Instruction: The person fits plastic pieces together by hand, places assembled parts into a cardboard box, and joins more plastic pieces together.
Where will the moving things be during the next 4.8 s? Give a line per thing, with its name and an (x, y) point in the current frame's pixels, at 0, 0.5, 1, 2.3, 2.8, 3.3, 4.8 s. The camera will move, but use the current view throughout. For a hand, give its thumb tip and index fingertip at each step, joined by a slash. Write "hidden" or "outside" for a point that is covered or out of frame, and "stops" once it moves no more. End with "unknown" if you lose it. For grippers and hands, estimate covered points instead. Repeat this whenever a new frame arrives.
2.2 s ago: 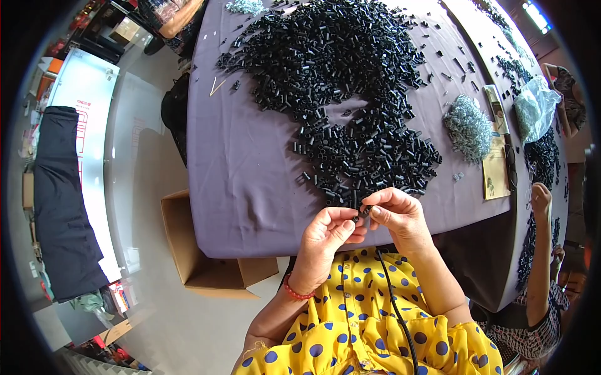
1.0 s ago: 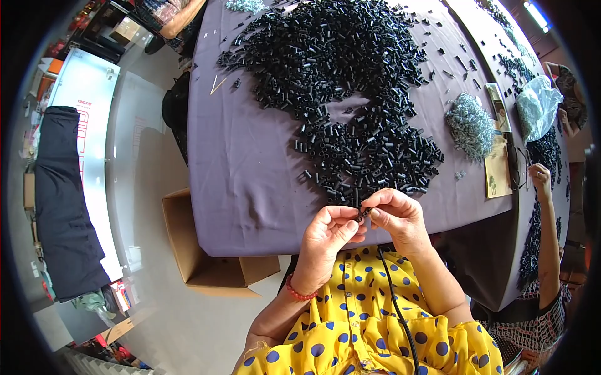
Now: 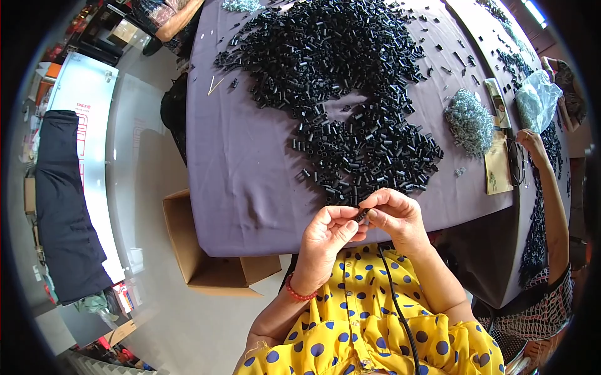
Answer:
right hand: (370, 212)/(365, 204) (375, 207)/(371, 197) (377, 204)/(373, 198) (364, 212)/(365, 212) (367, 222)/(367, 216) (367, 210)/(363, 215) (364, 210)/(367, 209)

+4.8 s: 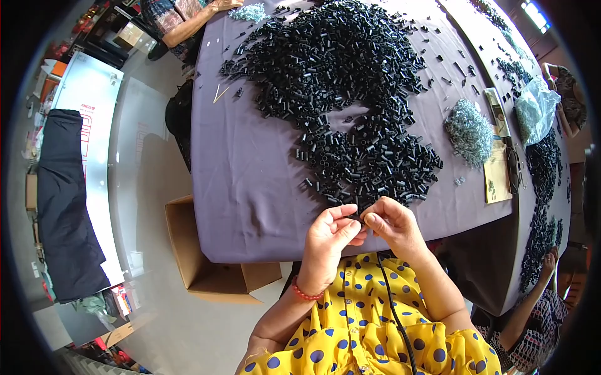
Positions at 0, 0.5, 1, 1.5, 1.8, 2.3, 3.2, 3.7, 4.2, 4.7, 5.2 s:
black plastic clip piece: (358, 217) (361, 214) (363, 221) (363, 226) (364, 223) (363, 225) (359, 232) (341, 247) (306, 226) (275, 207) (275, 207)
black plastic clip piece: hidden (367, 216) (365, 221) (365, 226) (366, 223) (365, 225) (360, 232) (328, 223) (300, 215) (276, 207) (276, 207)
left hand: (354, 221)/(354, 208) (359, 219)/(358, 205) (356, 221)/(358, 211) (357, 225)/(361, 213) (357, 221)/(362, 209) (355, 220)/(358, 209) (351, 226)/(358, 210) (338, 238)/(342, 224) (292, 207)/(278, 191) (320, 202)/(310, 186) (333, 193)/(328, 184)
right hand: (364, 220)/(367, 218) (372, 219)/(370, 214) (368, 225)/(373, 219) (362, 238)/(363, 220) (358, 238)/(365, 212) (355, 239)/(362, 210) (351, 245)/(360, 220) (339, 260)/(343, 232) (360, 240)/(356, 231) (362, 233)/(351, 211) (356, 222)/(347, 199)

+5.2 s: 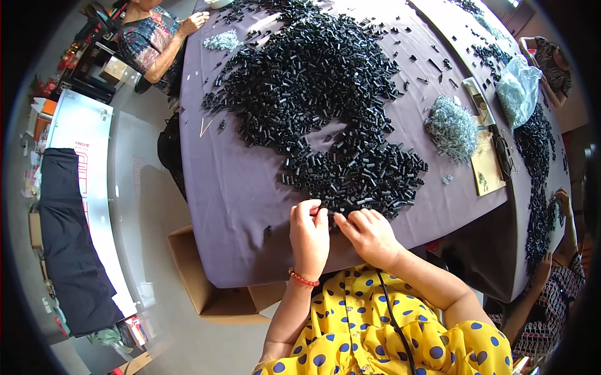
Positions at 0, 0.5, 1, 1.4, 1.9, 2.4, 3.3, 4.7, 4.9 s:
black plastic clip piece: hidden hidden hidden hidden (333, 212) (330, 215) hidden (347, 229) (351, 228)
small metal spring: hidden hidden hidden hidden hidden hidden (441, 181) (357, 232) (358, 229)
left hand: (324, 210)/(318, 202) (306, 205)/(301, 195) (295, 191)/(285, 180) (317, 191)/(308, 185) (338, 213)/(333, 204) (335, 219)/(331, 208) (327, 221)/(325, 209) (339, 231)/(344, 222) (346, 232)/(347, 223)
right hand: (349, 235)/(338, 214) (358, 240)/(342, 223) (346, 245)/(333, 228) (356, 237)/(345, 218) (368, 233)/(360, 217) (450, 190)/(451, 184) (446, 192)/(444, 183) (364, 235)/(365, 230) (367, 232)/(365, 227)

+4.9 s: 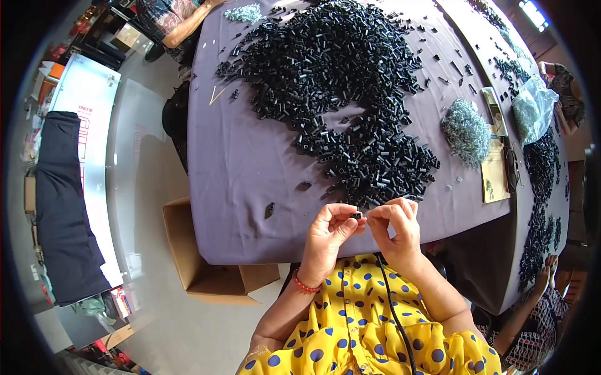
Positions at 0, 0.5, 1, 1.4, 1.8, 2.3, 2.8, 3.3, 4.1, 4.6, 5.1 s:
black plastic clip piece: (357, 216) (359, 217) (364, 225) (358, 229) (356, 229) (356, 230) (357, 232) (355, 236) (357, 229) (360, 228) (355, 230)
small metal spring: (364, 217) (363, 211) (361, 222) (360, 229) (359, 230) (359, 231) (359, 233) (357, 236) (359, 229) (362, 229) (356, 230)
left hand: (352, 219)/(353, 210) (355, 221)/(356, 212) (357, 226)/(359, 218) (353, 228)/(355, 220) stops
right hand: (373, 222)/(372, 216) (372, 221)/(368, 212) (373, 226)/(368, 219) (389, 198)/(385, 185) (377, 213)/(367, 194) (380, 213)/(366, 190) (394, 221)/(380, 203) (386, 223)/(377, 206) (382, 213)/(377, 213) (382, 219)/(374, 219) (378, 222)/(372, 221)

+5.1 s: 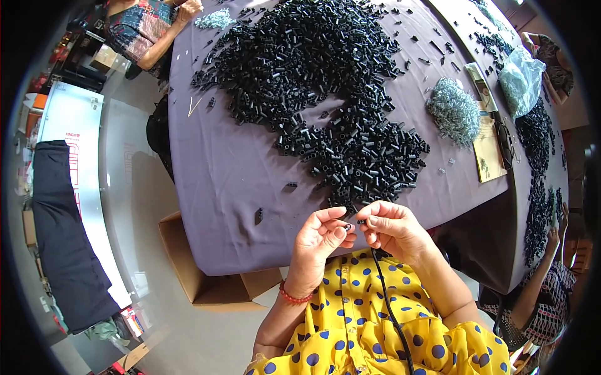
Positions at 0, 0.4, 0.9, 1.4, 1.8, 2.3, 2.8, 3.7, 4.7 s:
black plastic clip piece: (347, 227) (349, 229) (351, 229) (353, 229) (354, 229) (354, 230) (356, 230) (362, 230) (357, 225)
left hand: (341, 228)/(341, 210) (343, 229)/(342, 211) (345, 231)/(342, 211) (349, 235)/(344, 212) (350, 235)/(343, 213) (349, 236)/(344, 214) (351, 232)/(352, 219) (355, 232)/(353, 215) (349, 227)/(349, 214)
right hand: (370, 216)/(364, 215) (371, 220)/(364, 215) (367, 220)/(359, 215) (368, 218)/(360, 214) (368, 217)/(359, 214) (365, 220)/(357, 218) (364, 224)/(359, 220) (370, 227)/(362, 219) (360, 236)/(356, 215)

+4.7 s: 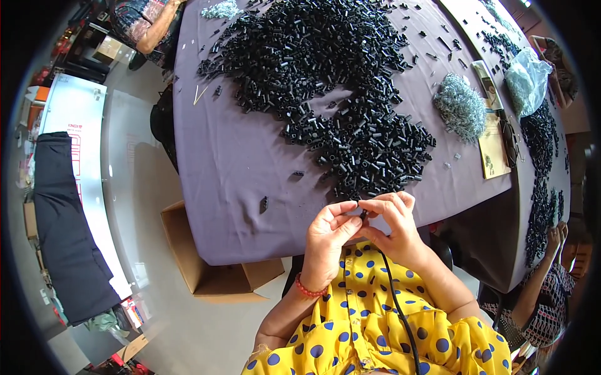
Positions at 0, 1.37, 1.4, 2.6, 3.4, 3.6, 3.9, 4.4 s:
black plastic clip piece: (362, 216) (362, 218) (362, 218) hidden (255, 203) (254, 204) stops
black plastic clip piece: (364, 216) (364, 217) (364, 217) hidden (256, 203) (255, 203) stops
black plastic clip piece: (298, 175) (298, 175) (298, 175) (298, 175) (298, 175) (298, 175) (314, 181) (340, 191)
left hand: (354, 217)/(354, 204) (353, 214)/(359, 205) (354, 215)/(360, 206) (326, 216)/(318, 199) (261, 205)/(250, 195) (262, 203)/(250, 192) (298, 184)/(299, 167) (341, 194)/(339, 183)
right hand: (365, 227)/(361, 206) (358, 231)/(364, 207) (359, 231)/(365, 207) (352, 229)/(347, 204) (373, 216)/(364, 208) (374, 215)/(365, 207) (368, 220)/(358, 212) (366, 205)/(352, 187)

